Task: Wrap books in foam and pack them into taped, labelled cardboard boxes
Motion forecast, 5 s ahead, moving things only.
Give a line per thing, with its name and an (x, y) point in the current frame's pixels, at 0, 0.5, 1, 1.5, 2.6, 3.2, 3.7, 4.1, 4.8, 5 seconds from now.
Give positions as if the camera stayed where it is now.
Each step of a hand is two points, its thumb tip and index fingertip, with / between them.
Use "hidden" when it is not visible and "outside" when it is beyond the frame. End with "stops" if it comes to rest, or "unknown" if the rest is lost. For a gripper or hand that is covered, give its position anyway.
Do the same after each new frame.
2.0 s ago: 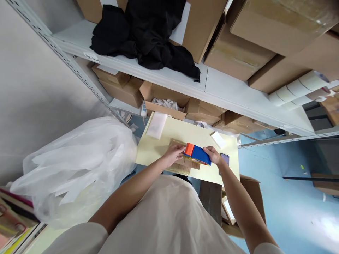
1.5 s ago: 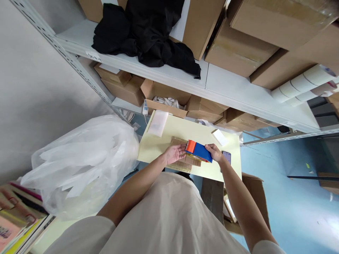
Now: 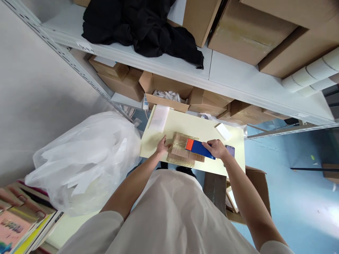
small cardboard box with white label: (185, 150) (187, 149) (193, 148) (194, 144) (193, 143) (195, 146) (190, 148) (188, 148) (194, 146) (193, 146)
blue and orange tape dispenser: (199, 148) (198, 148) (219, 154) (216, 150) (219, 149) (218, 150) stops
left hand: (173, 144)/(171, 138) (177, 157)/(184, 135) (176, 154)/(184, 135) (200, 161)/(202, 139) (200, 157)/(203, 150) (185, 145)/(176, 130) (176, 153)/(171, 139) (176, 154)/(172, 139) (179, 138)/(177, 136) (174, 145)/(173, 139)
right hand: (202, 143)/(211, 151) (200, 143)/(207, 152) (222, 149)/(229, 156) (217, 146)/(223, 152) (208, 147)/(207, 148) (216, 154)/(218, 154) (202, 161)/(210, 146) (195, 158)/(197, 146) (206, 145)/(203, 144) (207, 150)/(206, 144)

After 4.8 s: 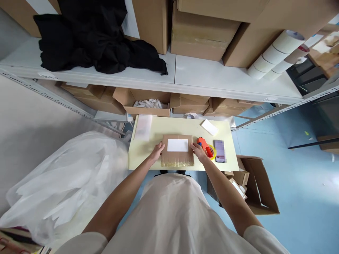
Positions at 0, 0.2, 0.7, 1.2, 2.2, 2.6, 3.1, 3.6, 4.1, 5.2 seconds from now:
small cardboard box with white label: (177, 150) (177, 150) (178, 146) (178, 148) (176, 148) (180, 152) (177, 144) (175, 141) stops
book wrapped in white foam: (144, 127) (144, 127) (144, 127) (144, 127) (144, 127) (144, 127) (144, 127) (144, 127) (143, 127) (135, 120)
left hand: (163, 144)/(162, 141) (159, 151)/(159, 145) (166, 159)/(164, 149) (172, 153)/(161, 138) (176, 158)/(166, 147) (171, 168)/(160, 146) (168, 155)/(159, 137) (163, 153)/(153, 135) (142, 136)/(136, 134) (121, 132)/(120, 125)
right hand: (191, 145)/(190, 144) (193, 150)/(193, 144) (191, 159)/(189, 152) (194, 139)/(195, 143) (183, 155)/(184, 153) (192, 168)/(197, 147) (185, 155)/(196, 141) (181, 152)/(193, 140) (181, 152)/(193, 140) (181, 151)/(191, 138)

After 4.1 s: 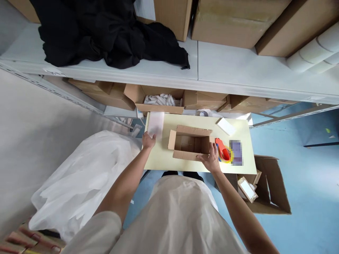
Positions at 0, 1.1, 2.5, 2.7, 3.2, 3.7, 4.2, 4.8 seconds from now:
book wrapped in white foam: (155, 125) (150, 121) (197, 146) (197, 146) (197, 146) (197, 146) (197, 146) hidden
left hand: (155, 135)/(148, 132) (136, 134)/(135, 126) (172, 147)/(163, 137) (177, 151)/(170, 137) (175, 165)/(178, 145) (175, 153)/(177, 146) (175, 147)/(172, 137) (176, 150)/(175, 142)

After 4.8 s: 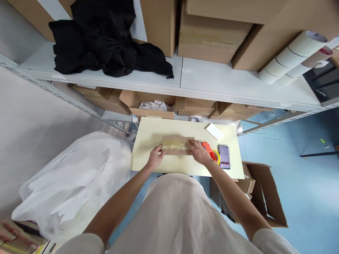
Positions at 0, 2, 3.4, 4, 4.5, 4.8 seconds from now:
blue and orange tape dispenser: (211, 153) (201, 144) (193, 147) (187, 148) stops
left hand: (163, 151)/(163, 144) (171, 157)/(175, 145) (158, 144)/(157, 145) (163, 148)/(164, 149) (172, 165)/(168, 139) (173, 161)/(173, 138)
right hand: (192, 151)/(186, 142) (209, 138)/(210, 147) (191, 142)/(201, 148) (184, 143)/(194, 147) stops

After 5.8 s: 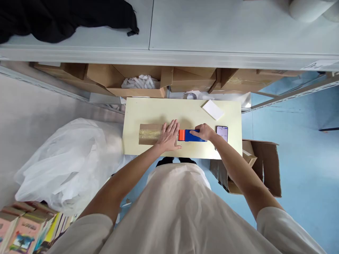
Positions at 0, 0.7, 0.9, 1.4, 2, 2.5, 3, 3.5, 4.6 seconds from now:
small cardboard box with white label: (158, 135) (160, 133) (160, 132) (160, 133) (160, 133) (163, 131) (164, 129) (165, 128) (158, 130)
blue and orange tape dispenser: (192, 135) (196, 138) (196, 135) (201, 135) (201, 136) (201, 137) (201, 137) (200, 137) (199, 144)
left hand: (181, 147)/(180, 125) (180, 146)/(185, 138) (181, 145)/(184, 139) (167, 133)/(161, 117) (146, 131)/(145, 136) (150, 141)/(149, 130) (149, 129)/(150, 127) (158, 130)/(156, 119) (200, 130)/(198, 131)
right hand: (191, 132)/(198, 136) (188, 134)/(195, 133) (185, 134)/(189, 134) (202, 141)/(205, 138) (194, 142)/(198, 140) (175, 144)/(178, 132) (177, 126)/(177, 127) (194, 146)/(198, 140) (203, 152)/(204, 152)

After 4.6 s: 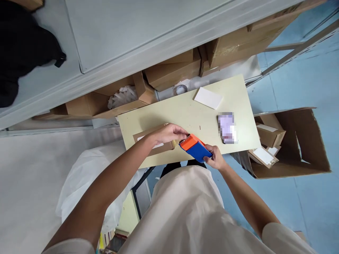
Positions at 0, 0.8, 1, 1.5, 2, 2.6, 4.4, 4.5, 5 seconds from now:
blue and orange tape dispenser: (196, 149) (191, 153) (189, 156) (192, 145) (198, 157) (191, 164) (182, 133) (182, 134) (190, 170)
left hand: (188, 139)/(189, 136) (181, 138)/(182, 141) (177, 136)/(180, 142) (182, 131)/(183, 123) (177, 127)/(176, 120) (173, 137)/(177, 127) (166, 128)/(171, 118) (167, 129)/(170, 119) (167, 128)/(168, 121)
right hand: (203, 158)/(205, 156) (197, 163)/(198, 162) (194, 165)/(197, 164) (197, 155)/(198, 156) (201, 157)/(195, 162) (193, 162)/(188, 169) (183, 125)/(181, 130) (183, 126)/(181, 131) (193, 160)/(189, 164)

